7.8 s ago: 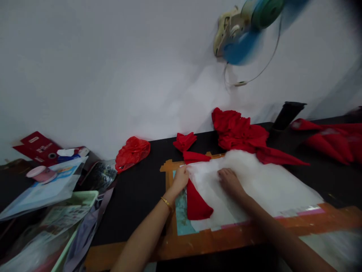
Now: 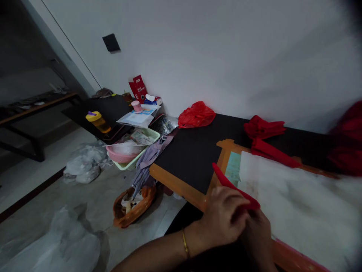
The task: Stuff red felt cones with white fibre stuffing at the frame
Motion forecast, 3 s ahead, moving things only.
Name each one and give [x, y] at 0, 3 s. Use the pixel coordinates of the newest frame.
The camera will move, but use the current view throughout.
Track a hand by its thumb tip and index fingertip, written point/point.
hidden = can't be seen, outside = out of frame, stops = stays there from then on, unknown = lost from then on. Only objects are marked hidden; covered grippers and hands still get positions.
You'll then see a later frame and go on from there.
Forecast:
red felt cone: [238, 192] [235, 209]
left hand: [247, 214]/[251, 202] [232, 176]/[230, 180]
right hand: [237, 204]/[234, 202] [213, 199]/[214, 192]

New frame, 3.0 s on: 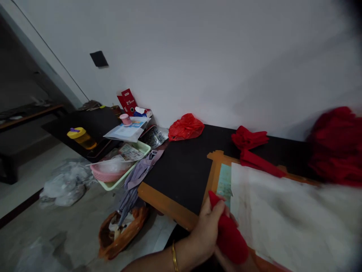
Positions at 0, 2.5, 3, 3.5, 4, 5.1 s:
red felt cone: [230, 234] [252, 217] [272, 196] stops
white fibre wad: [297, 200] [297, 200] [292, 202] [301, 206] [283, 204] [291, 214]
left hand: [223, 199]/[222, 201] [227, 183]/[221, 179] [283, 205]/[292, 193] [291, 205]/[282, 191] [274, 201]/[268, 198] [265, 204]/[270, 193]

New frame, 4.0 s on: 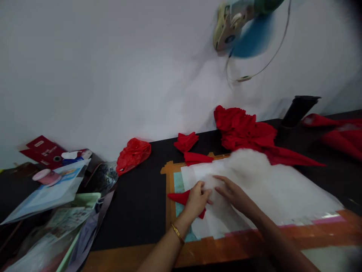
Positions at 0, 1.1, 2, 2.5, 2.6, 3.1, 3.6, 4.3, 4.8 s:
red felt cone: [183, 199] [183, 199] [183, 199] [183, 199] [183, 199] [193, 197] [192, 199] [187, 201] [184, 207]
white fibre wad: [214, 188] [219, 193] [218, 194] [222, 194] [223, 198] [227, 198] [219, 194] [206, 221] [207, 223]
left hand: [209, 189]/[207, 189] [205, 195]/[205, 184] [206, 199]/[208, 200] [216, 200]/[221, 188] [217, 202]/[224, 196] [201, 213]/[197, 205] [195, 204]/[196, 204] [197, 208]/[202, 205] [187, 218]/[175, 203]
right hand: [218, 186]/[216, 178] [233, 190]/[233, 180] [232, 190]/[228, 186] [223, 201]/[215, 180] [224, 196]/[213, 183] [233, 203]/[219, 197] [220, 205]/[218, 209] [217, 225]/[202, 209] [197, 217]/[196, 218]

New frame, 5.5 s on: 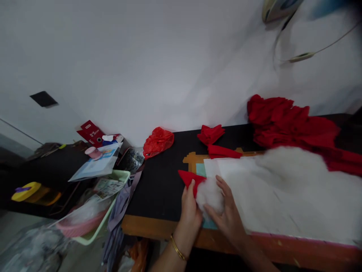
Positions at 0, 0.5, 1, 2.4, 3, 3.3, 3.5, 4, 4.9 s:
red felt cone: [193, 181] [207, 188] [209, 190] [206, 188] [199, 186] [200, 187] [198, 188] [205, 190] [208, 196]
left hand: [195, 180]/[196, 178] [217, 194]/[209, 184] [212, 193]/[213, 189] [198, 182]/[200, 179] [195, 181]/[197, 178] [195, 183]/[198, 181] [192, 182]/[196, 181] [202, 191]/[199, 184] [213, 196]/[209, 189]
right hand: [208, 204]/[215, 185] [210, 201]/[204, 202] [212, 206]/[202, 205] [213, 203]/[207, 200] [207, 209]/[202, 196] [205, 213]/[205, 209] [215, 205]/[213, 195] [209, 207]/[199, 201] [214, 203]/[207, 204]

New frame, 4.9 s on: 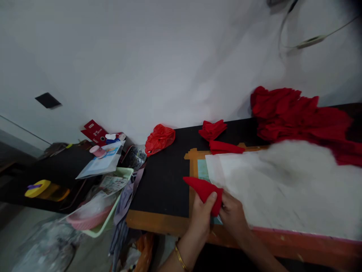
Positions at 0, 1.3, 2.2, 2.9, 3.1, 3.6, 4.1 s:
red felt cone: [205, 192] [207, 191] [201, 184] [196, 183] [185, 178] [207, 182] [209, 186]
white fibre wad: hidden hidden [210, 200] [212, 196] [197, 188] [219, 189] [210, 195]
left hand: [214, 192]/[209, 184] [206, 185]/[207, 180] [207, 185]/[205, 179] [206, 188]/[200, 182] [195, 181]/[191, 177] [212, 185]/[219, 186] [205, 196]/[205, 186]
right hand: [215, 198]/[208, 199] [224, 205]/[211, 196] [220, 193]/[218, 187] [223, 197]/[222, 201] [253, 183]/[252, 184] [218, 191]/[212, 177] [217, 191]/[216, 188]

